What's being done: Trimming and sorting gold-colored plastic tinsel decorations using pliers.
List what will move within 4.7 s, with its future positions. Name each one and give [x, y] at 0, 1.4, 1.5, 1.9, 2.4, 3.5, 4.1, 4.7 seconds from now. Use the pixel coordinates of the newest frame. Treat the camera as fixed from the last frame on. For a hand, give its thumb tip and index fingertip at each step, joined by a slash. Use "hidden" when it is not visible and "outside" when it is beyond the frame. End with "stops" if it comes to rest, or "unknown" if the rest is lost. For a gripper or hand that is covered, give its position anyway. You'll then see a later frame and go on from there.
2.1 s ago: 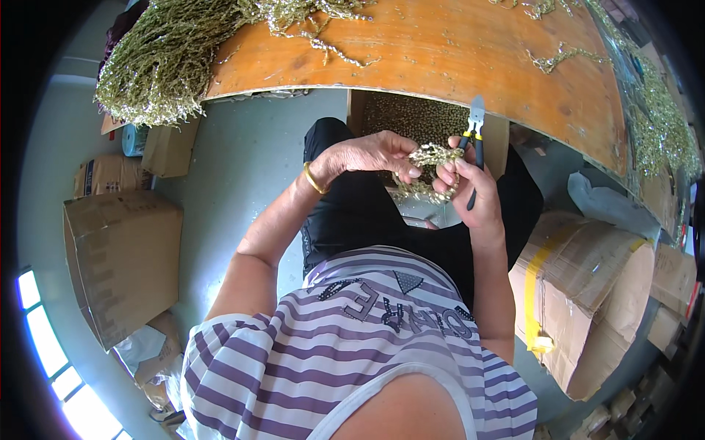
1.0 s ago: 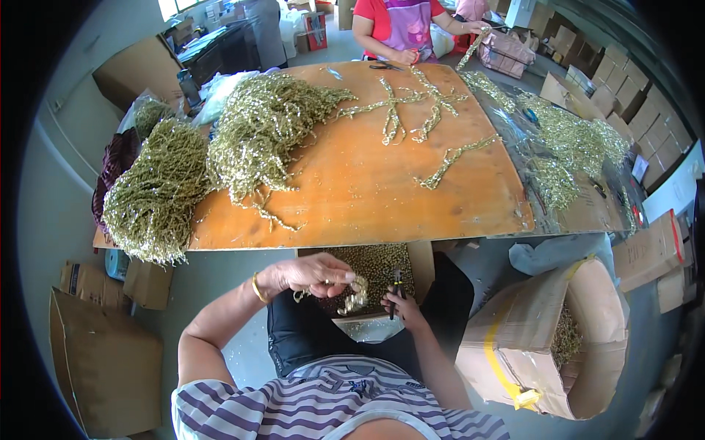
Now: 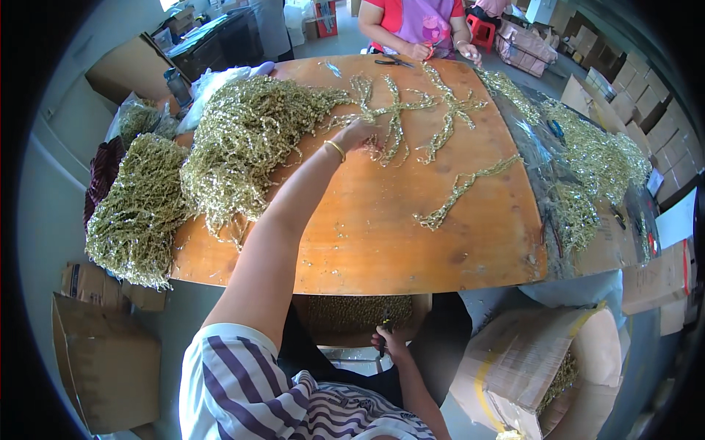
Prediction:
yellow and black pliers: [384, 333] [395, 339] [394, 340] [389, 326] [391, 325] [261, 217] [348, 326] [354, 336]
gold tinsel sprig: hidden [246, 187] [246, 187] [139, 119] [246, 179] [192, 232] [320, 306] [327, 321]
left hand: [380, 128]/[379, 135] [256, 197]/[256, 191] [241, 178]/[241, 172] unknown
right hand: [377, 327]/[377, 330] [382, 325]/[387, 328] [382, 325]/[387, 328] [378, 326]/[383, 330] [380, 325]/[384, 329] [272, 230]/[271, 213] [350, 343]/[356, 318] [352, 354]/[363, 330]

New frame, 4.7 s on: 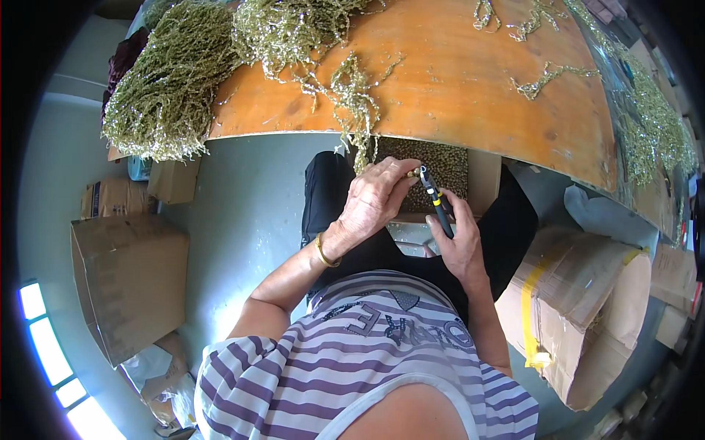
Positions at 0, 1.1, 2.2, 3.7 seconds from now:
yellow and black pliers: [435, 199] [422, 201] [424, 177] [437, 196]
gold tinsel sprig: [412, 174] hidden hidden [389, 179]
left hand: [410, 182]/[416, 165] [405, 183]/[406, 177] [406, 197]/[405, 187] [396, 180]/[394, 172]
right hand: [431, 220]/[446, 193] [424, 211]/[429, 202] [407, 188]/[414, 180] [427, 212]/[434, 190]

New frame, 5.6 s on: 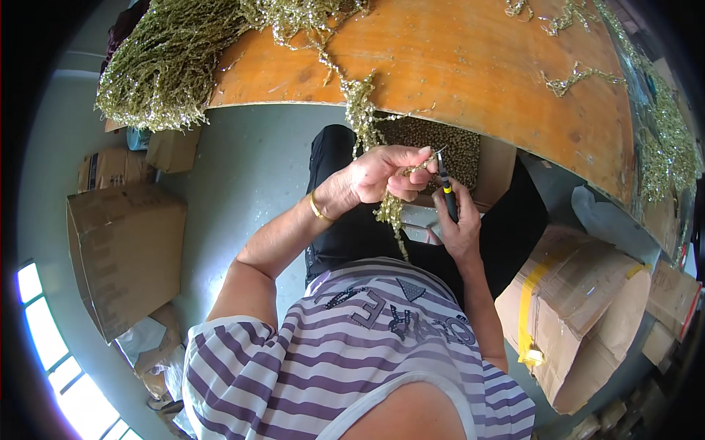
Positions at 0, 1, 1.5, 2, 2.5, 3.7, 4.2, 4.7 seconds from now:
yellow and black pliers: [446, 187] [447, 177] [453, 174] [452, 170] [476, 171] [488, 153] [637, 189] [583, 149]
gold tinsel sprig: [392, 203] [419, 150] [420, 154] [423, 142] [419, 180] [444, 178] [537, 200] [500, 160]
left hand: [422, 145]/[431, 169] [426, 158]/[433, 150] [424, 143]/[430, 128] [420, 143]/[422, 134] [431, 160]/[434, 157] [441, 179]/[439, 176] [425, 145]/[424, 131] [391, 51]/[382, 37]
right hand: [437, 198]/[445, 181] [438, 191]/[443, 173] [441, 190]/[440, 173] [447, 182]/[462, 166] [457, 183]/[474, 169] [477, 179]/[464, 153] [616, 213]/[624, 171] [571, 167]/[565, 133]

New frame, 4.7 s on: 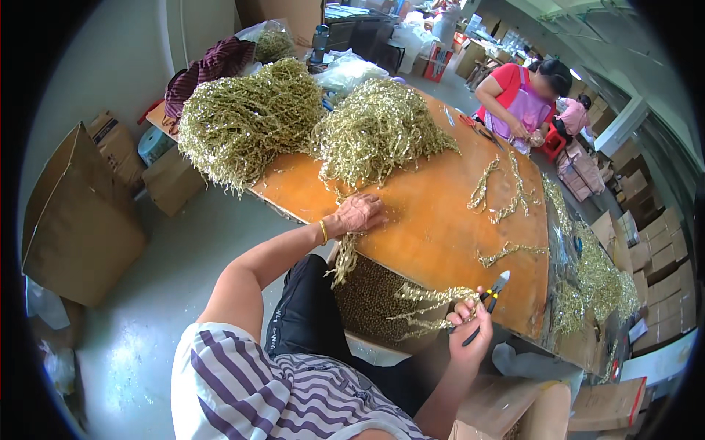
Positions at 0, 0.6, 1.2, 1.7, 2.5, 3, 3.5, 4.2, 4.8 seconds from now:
yellow and black pliers: [491, 296] [471, 299] [495, 306] [419, 327] [404, 336] [394, 339] [389, 337] [401, 328] [413, 317]
gold tinsel sprig: [436, 304] [423, 304] [443, 288] [418, 301] [442, 205] [489, 104] [502, 180] stops
gold tinsel sprig: [346, 253] [363, 194] [363, 194] [363, 194] [363, 194] [363, 194] [363, 194] [363, 194] [417, 280]
left hand: [383, 220]/[381, 207] [444, 284]/[452, 280] [402, 255]/[395, 269] [391, 251]/[393, 255] [482, 144]/[481, 144] [512, 90]/[510, 89] [500, 218]/[502, 213] [361, 219]/[361, 204] [390, 308]/[395, 307]
right hand: [482, 306]/[481, 288] [457, 312]/[460, 296] [487, 316]/[485, 299] [406, 341]/[402, 335] [393, 338]/[396, 331] [385, 340]/[385, 338] [381, 339]/[380, 337] [376, 341]/[375, 345] [414, 322]/[402, 312]

